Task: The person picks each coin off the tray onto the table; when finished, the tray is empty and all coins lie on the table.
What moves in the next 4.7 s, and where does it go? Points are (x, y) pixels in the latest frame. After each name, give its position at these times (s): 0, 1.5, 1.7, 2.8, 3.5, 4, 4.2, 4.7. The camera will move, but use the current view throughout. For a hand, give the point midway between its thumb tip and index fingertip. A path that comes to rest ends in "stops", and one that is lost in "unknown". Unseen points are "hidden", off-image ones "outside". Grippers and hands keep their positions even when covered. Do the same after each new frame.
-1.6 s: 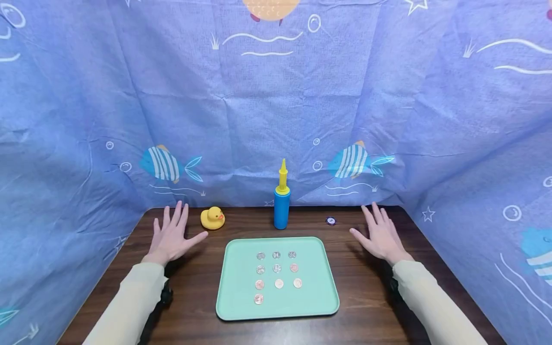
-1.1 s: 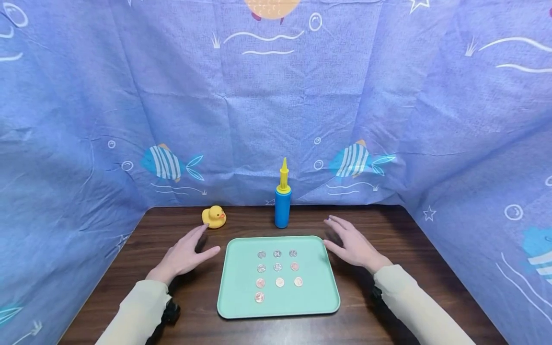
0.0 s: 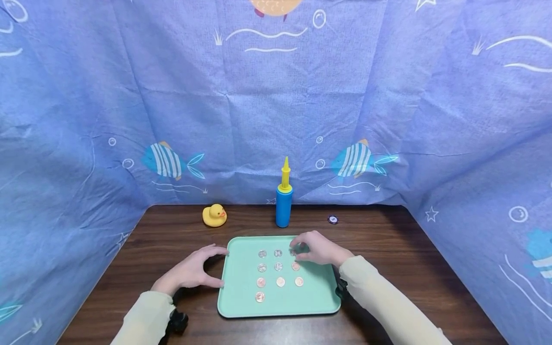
silver coin: (293, 253) (294, 252) (293, 253) (298, 252) (311, 248) (328, 243) (334, 243) (337, 246)
right hand: (293, 255) (291, 256) (291, 256) (298, 255) (311, 250) (328, 245) (333, 245) (336, 248)

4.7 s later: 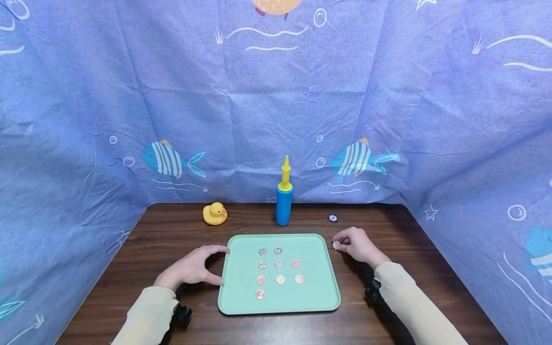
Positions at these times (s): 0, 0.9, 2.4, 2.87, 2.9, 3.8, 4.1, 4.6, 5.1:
right hand: (335, 246) (335, 248) (284, 250) (276, 253) stops

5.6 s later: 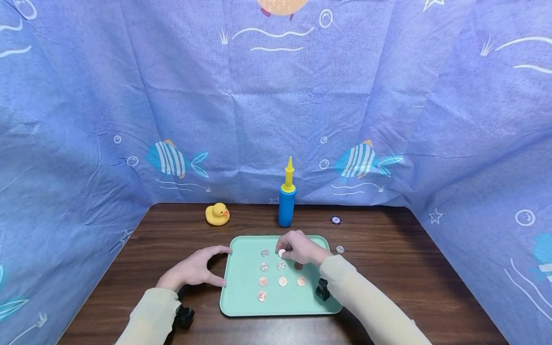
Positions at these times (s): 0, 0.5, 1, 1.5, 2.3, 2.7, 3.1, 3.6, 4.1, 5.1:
silver coin: (282, 252) (288, 255) (306, 247) (327, 243) (350, 247) stops
right hand: (279, 256) (287, 257) (305, 250) (327, 245) (351, 249) (350, 252) (350, 252) (349, 248) (329, 243) (279, 251)

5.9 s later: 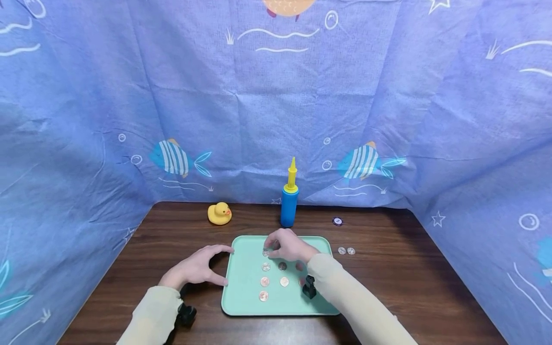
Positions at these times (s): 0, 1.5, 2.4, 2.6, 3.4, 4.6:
silver coin: (266, 253) (265, 255) (267, 254) (267, 255) (291, 253) (351, 243)
right hand: (266, 254) (264, 257) (265, 257) (267, 258) (290, 254) (351, 244)

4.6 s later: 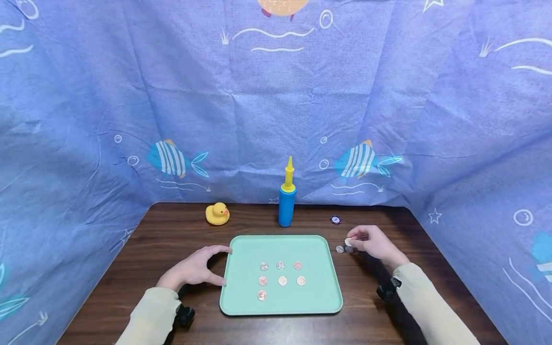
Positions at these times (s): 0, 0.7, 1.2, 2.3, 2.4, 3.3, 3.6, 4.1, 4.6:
silver coin: (348, 241) (357, 249) (357, 249) hidden hidden (358, 250) stops
right hand: (349, 242) (360, 251) (360, 251) (321, 249) (317, 251) (295, 266) stops

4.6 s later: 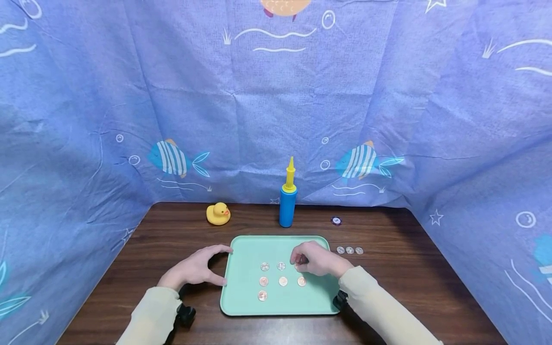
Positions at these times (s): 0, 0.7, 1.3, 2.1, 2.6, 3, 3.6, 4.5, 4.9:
copper coin: (298, 265) (298, 265) (300, 265) (316, 256) (335, 252) (344, 258) stops
right hand: (295, 269) (296, 269) (298, 269) (315, 258) (335, 255) (345, 260) stops

